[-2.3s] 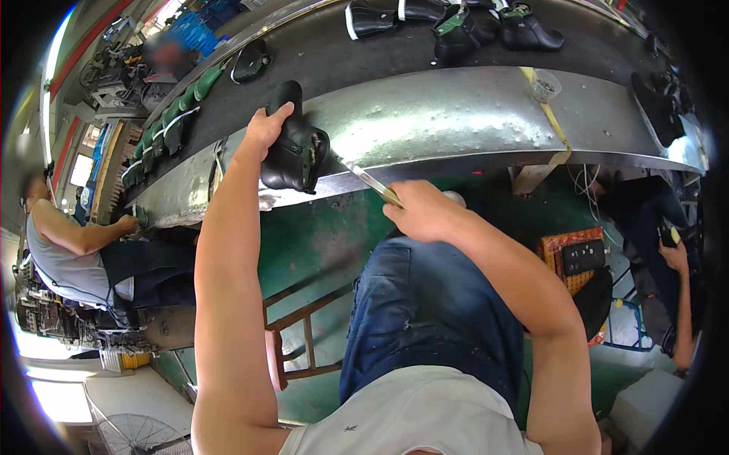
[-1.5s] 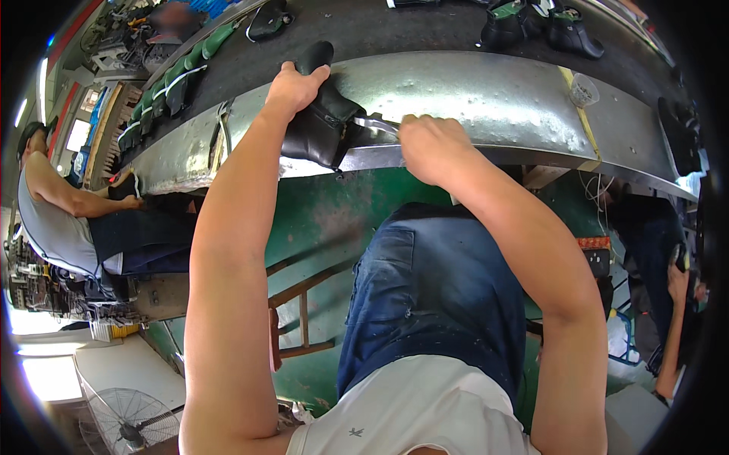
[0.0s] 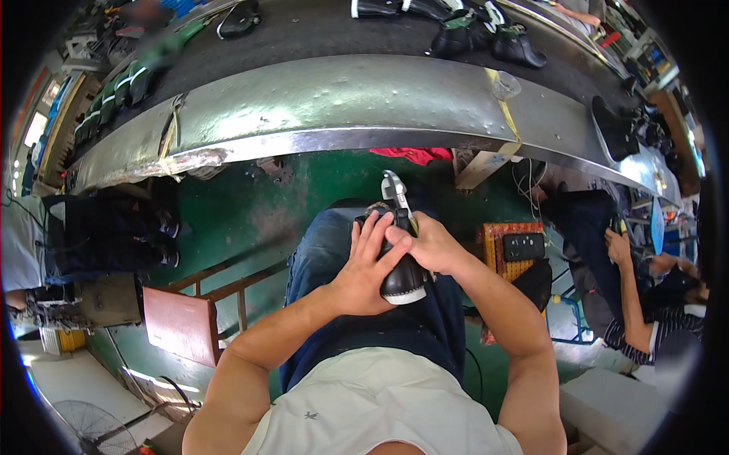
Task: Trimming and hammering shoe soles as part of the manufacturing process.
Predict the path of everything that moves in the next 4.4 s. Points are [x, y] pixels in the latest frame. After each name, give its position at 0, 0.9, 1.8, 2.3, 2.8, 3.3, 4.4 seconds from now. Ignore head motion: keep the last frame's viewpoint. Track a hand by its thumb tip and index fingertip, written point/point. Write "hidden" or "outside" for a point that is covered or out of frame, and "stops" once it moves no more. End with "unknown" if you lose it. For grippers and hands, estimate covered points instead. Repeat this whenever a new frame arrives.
metal lasting pliers: [399, 202] [373, 252] [396, 241] [394, 238] [435, 249] [419, 283] [417, 272]
black ankle boot with white insole: [399, 264] [349, 260] [363, 258] [368, 253] [397, 260] [406, 260] [399, 248]
left hand: [398, 297]/[408, 237] [337, 237]/[331, 211] [354, 238]/[351, 210] [354, 279]/[336, 246] [378, 294]/[370, 249] [395, 296]/[372, 257] [388, 271]/[387, 246]
right hand: [391, 233]/[395, 229] [382, 273]/[381, 278] [397, 275]/[399, 268] [380, 265]/[396, 255] [427, 281]/[427, 263] [440, 293]/[431, 266] [431, 287]/[434, 277]

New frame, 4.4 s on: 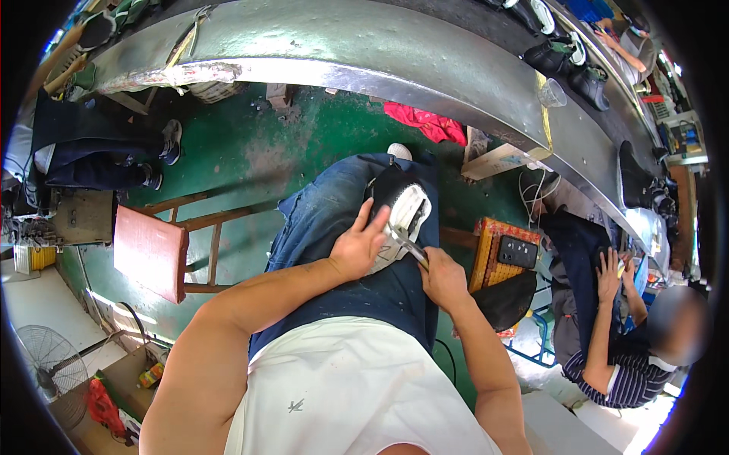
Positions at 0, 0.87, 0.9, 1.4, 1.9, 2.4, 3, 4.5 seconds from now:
metal lasting pliers: [410, 246] [414, 238] [414, 239] [448, 252] [429, 254] [408, 238] [422, 216] [435, 227]
black ankle boot with white insole: [399, 216] [395, 220] [394, 220] [392, 217] [406, 232] [397, 220] [403, 212] [404, 211]
left hand: [381, 237]/[386, 211] [377, 259]/[365, 207] [376, 262]/[366, 208] [422, 180]/[407, 161] [388, 216]/[389, 205] [386, 216]/[382, 200] [397, 221]/[382, 185] [392, 220]/[406, 194]
right hand: [421, 265]/[426, 256] [414, 260]/[420, 265] [417, 261]/[421, 267] [437, 274]/[432, 268] [436, 286]/[436, 260] [412, 264]/[418, 261] [422, 242]/[419, 242] [438, 238]/[429, 249]

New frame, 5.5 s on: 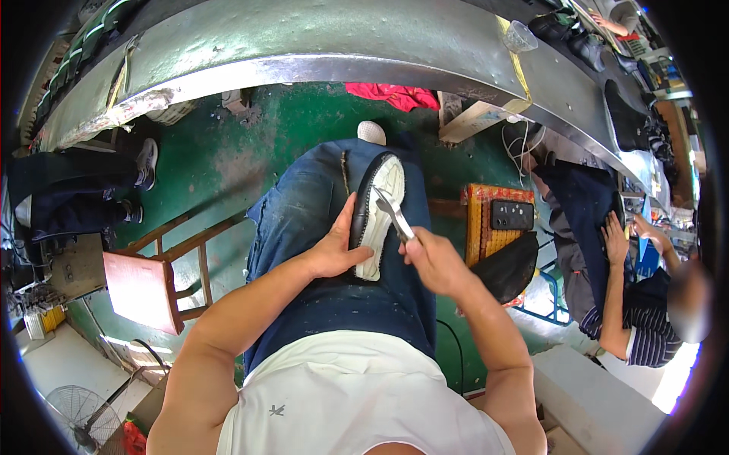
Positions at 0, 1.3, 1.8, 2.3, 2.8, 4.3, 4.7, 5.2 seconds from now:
metal lasting pliers: [396, 217] [419, 202] [427, 192] [422, 193] [410, 223] [403, 216] [345, 125] [296, 70]
black ankle boot with white insole: [378, 214] outside outside stops
black ankle boot with white insole: hidden outside outside outside outside [278, 22] [274, 9] [274, 10]
left hand: [371, 254]/[350, 197] outside outside outside outside [224, 17]/[223, 33] outside outside
right hand: [406, 246]/[409, 247] [430, 207]/[410, 225] [436, 181]/[415, 205] [434, 187]/[411, 209] [426, 223]/[403, 247] [402, 229]/[394, 238] [347, 160]/[349, 162] [284, 94]/[276, 96]

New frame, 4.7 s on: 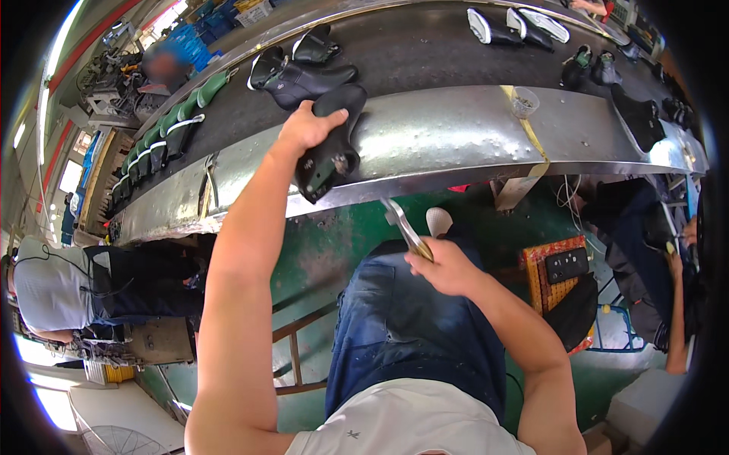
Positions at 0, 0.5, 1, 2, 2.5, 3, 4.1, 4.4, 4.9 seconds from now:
metal lasting pliers: [407, 231] [360, 194] [370, 194] [385, 174] [358, 168] [373, 159] [441, 297] [453, 272] [462, 308]
black ankle boot with white insole: [330, 142] [330, 139] [333, 144] [339, 149] [337, 148] [345, 151] [411, 297] [418, 314] [416, 312]
left hand: [351, 116]/[315, 108] [343, 112]/[312, 110] [348, 116]/[314, 108] [355, 119]/[314, 107] [353, 116]/[311, 106] [358, 115]/[317, 105] [407, 273]/[392, 239] [417, 308]/[421, 255] [420, 293]/[418, 258]
right hand: [413, 259]/[415, 260] [356, 216]/[350, 216] [367, 219]/[367, 221] [368, 200]/[378, 184] [355, 191]/[365, 174] [367, 179]/[369, 179] [422, 326]/[427, 297] [433, 313]/[449, 283] [461, 331]/[460, 322]

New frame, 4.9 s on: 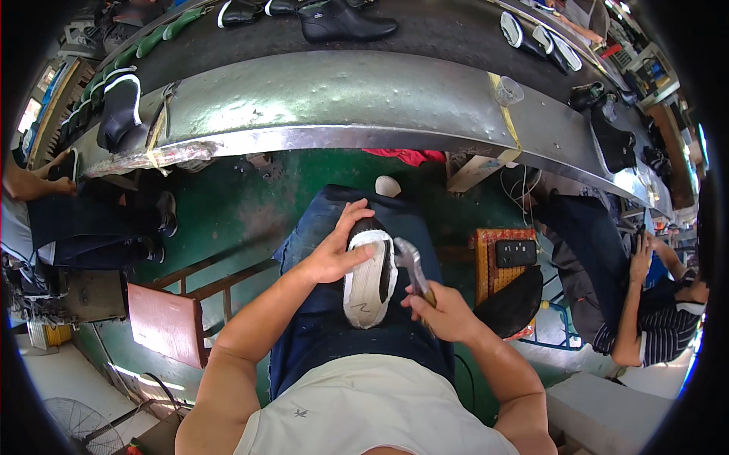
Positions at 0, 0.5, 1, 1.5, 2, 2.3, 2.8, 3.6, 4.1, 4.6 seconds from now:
metal lasting pliers: [415, 273] [412, 275] [408, 270] [405, 260] [401, 253] [408, 257] [416, 241] [421, 293] [400, 279] [395, 279]
black ankle boot with white insole: [369, 271] [376, 273] [372, 273] [373, 273] [374, 271] [380, 272] [383, 268] [397, 265] [389, 267] [389, 257]
left hand: [372, 252]/[374, 214] [379, 242]/[380, 214] [377, 244]/[377, 213] [380, 237]/[379, 215] [377, 237]/[384, 214] [378, 244]/[389, 217] [380, 247]/[372, 231] [385, 301]/[367, 253] [367, 279]/[368, 258] [358, 248]/[362, 246]
right hand: [413, 297]/[410, 288] [410, 304]/[408, 302] [407, 291]/[402, 292] [406, 275]/[397, 277] [399, 273]/[405, 274] [414, 283]/[422, 277] [409, 262]/[414, 264] [432, 316]/[430, 292] [418, 300]/[426, 291] [407, 301]/[408, 285]

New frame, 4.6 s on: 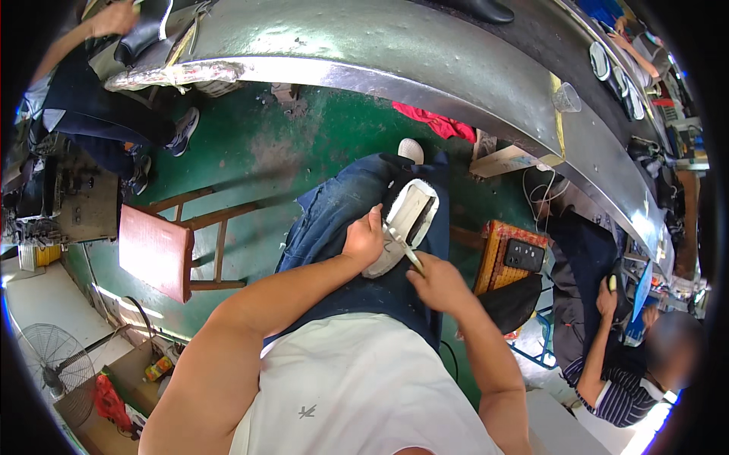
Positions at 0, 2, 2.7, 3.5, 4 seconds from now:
metal lasting pliers: [406, 249] [474, 231] [438, 204] [405, 257] [407, 260]
left hand: [375, 208]/[378, 206] [393, 262]/[380, 219] [394, 267]/[383, 220] [389, 269]/[377, 213] [392, 225]/[380, 224]
right hand: [413, 276]/[417, 259] [466, 216]/[453, 226] [443, 183]/[420, 205] [415, 279]/[420, 273] [405, 283]/[410, 284]

